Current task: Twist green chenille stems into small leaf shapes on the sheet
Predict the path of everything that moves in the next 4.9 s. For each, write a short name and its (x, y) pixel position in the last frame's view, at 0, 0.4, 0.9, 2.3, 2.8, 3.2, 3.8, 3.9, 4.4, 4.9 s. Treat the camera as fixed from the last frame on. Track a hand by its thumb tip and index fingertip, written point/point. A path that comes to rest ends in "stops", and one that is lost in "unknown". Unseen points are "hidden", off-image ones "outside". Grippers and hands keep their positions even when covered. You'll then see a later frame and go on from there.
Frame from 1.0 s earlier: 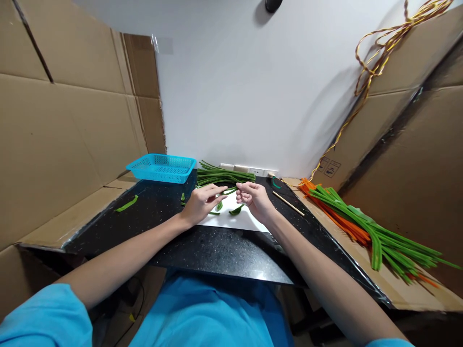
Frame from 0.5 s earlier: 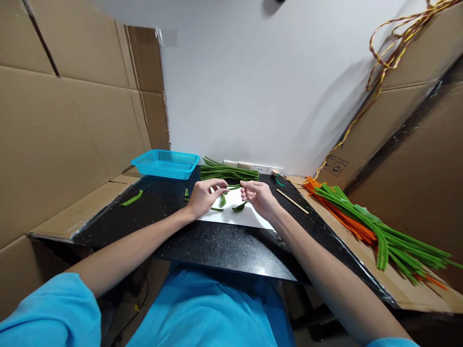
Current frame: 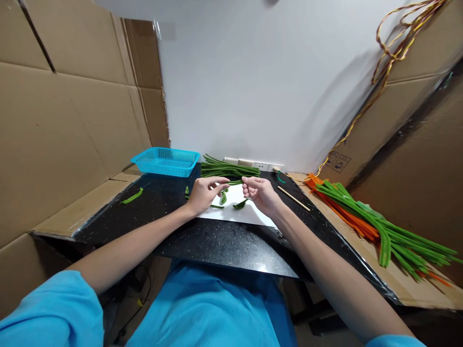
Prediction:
short folded green chenille stem: (234, 182) (233, 181) (234, 182) (232, 183) (232, 182) (232, 181) (229, 187) (229, 187) (231, 185) (224, 186)
left hand: (230, 186)/(229, 183) (230, 183)/(227, 182) (231, 187)/(231, 182) (226, 183)/(225, 184) (222, 181)/(225, 184) (225, 181)/(225, 182) (234, 194)/(240, 180) (235, 195)/(241, 181) (233, 187)/(232, 184) (226, 176)/(226, 177)
right hand: (242, 179)/(245, 183) (240, 179)/(245, 185) (241, 179)/(246, 184) (240, 179)/(246, 186) (239, 180)/(245, 186) (240, 179)/(244, 185) (238, 182)/(241, 187) (239, 181)/(241, 186) (235, 185)/(236, 189) (253, 197)/(257, 192)

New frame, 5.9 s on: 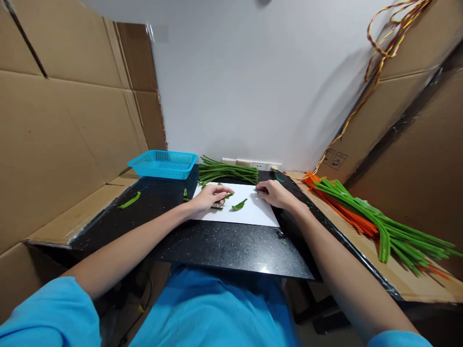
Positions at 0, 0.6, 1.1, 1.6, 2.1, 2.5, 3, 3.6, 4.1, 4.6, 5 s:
red-handled pliers: (260, 191) (251, 189) (245, 187) (240, 185) (261, 177) (259, 181) (247, 187) (244, 188) (242, 190) stops
left hand: (233, 194)/(233, 195) (230, 188)/(233, 196) (238, 194)/(239, 206) (232, 190)/(234, 199) (223, 189)/(224, 192) (226, 191)/(220, 190) (224, 185)/(228, 188) (222, 195)/(224, 182) (225, 192)/(223, 190) (223, 188)/(225, 187) (227, 189)/(225, 184)
right hand: (260, 195)/(256, 195) (249, 175)/(246, 174) (245, 174)/(241, 172) (233, 183)/(231, 173) (252, 168)/(257, 171) (243, 174)/(252, 183) (234, 182)/(243, 189) (230, 186)/(236, 191) (228, 188)/(234, 193) (226, 190)/(233, 197) (223, 192)/(229, 196)

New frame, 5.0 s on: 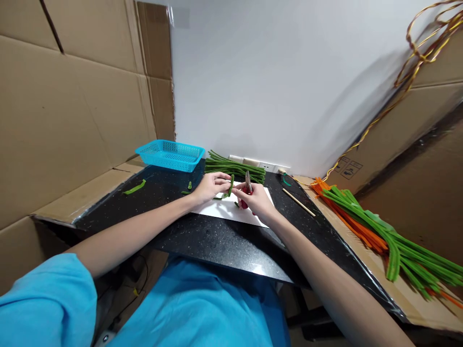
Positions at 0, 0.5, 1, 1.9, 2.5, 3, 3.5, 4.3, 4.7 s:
short folded green chenille stem: (231, 185) (236, 186) (234, 186) (239, 177) (240, 178) (238, 177) (237, 180) (233, 192) (231, 187)
left hand: (234, 186)/(231, 180) (238, 189)/(234, 185) (236, 186)/(235, 184) (235, 179)/(235, 179) (235, 179)/(234, 179) (235, 178)/(234, 179) (234, 180)/(234, 181) (238, 197)/(241, 181) (238, 191)/(241, 190)
right hand: (229, 188)/(234, 193) (238, 192)/(240, 197) (236, 191)/(238, 196) (235, 189)/(241, 199) (235, 196)/(237, 204) (236, 195)/(236, 203) (235, 196)/(238, 204) (237, 198)/(246, 206) (235, 199)/(242, 206)

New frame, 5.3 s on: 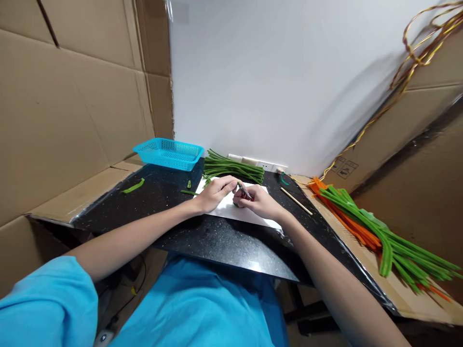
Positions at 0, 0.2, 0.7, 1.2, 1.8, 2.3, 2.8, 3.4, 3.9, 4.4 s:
left hand: (239, 183)/(246, 189) (239, 182)/(246, 185) (239, 183)/(246, 186) (238, 184)/(241, 189) (240, 191)/(240, 195) (238, 189)/(238, 195) (235, 188)/(235, 196) (238, 191)/(236, 196) (237, 189)/(234, 195) (238, 191)/(240, 193)
right hand: (236, 201)/(238, 205) (234, 202)/(237, 205) (233, 203)/(237, 206) (232, 206)/(236, 206) (231, 209)/(238, 211) (230, 209)/(238, 213) (233, 214)/(238, 215) (232, 215)/(239, 215) (230, 219)/(239, 215) (226, 217)/(236, 214)

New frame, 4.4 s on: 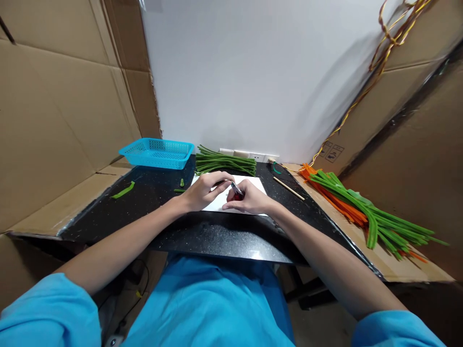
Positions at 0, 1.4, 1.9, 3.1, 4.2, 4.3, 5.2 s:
red-handled pliers: (237, 192) (242, 188) (243, 184) (246, 179) (238, 185) (239, 184) (241, 179)
left hand: (232, 184)/(235, 185) (232, 178)/(229, 181) (234, 180)/(232, 179) (233, 180)/(231, 178) (233, 186)/(232, 188) (234, 184)/(233, 189) (233, 174)/(228, 175)
right hand: (222, 210)/(232, 207) (235, 190)/(239, 194) (237, 186)/(234, 184) (231, 180)/(235, 187) (236, 186)/(233, 187) (235, 186)/(232, 187) (236, 179)/(238, 184)

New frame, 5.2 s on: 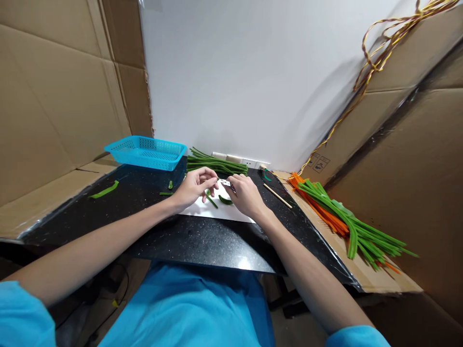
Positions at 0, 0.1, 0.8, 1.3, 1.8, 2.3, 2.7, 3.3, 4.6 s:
left hand: (221, 180)/(217, 181) (222, 181)/(218, 181) (223, 182)/(218, 184) (222, 183)/(218, 183) (222, 183)/(219, 184) (224, 185)/(218, 185) (225, 188)/(219, 185) (226, 187)/(219, 185) (226, 189)/(224, 189)

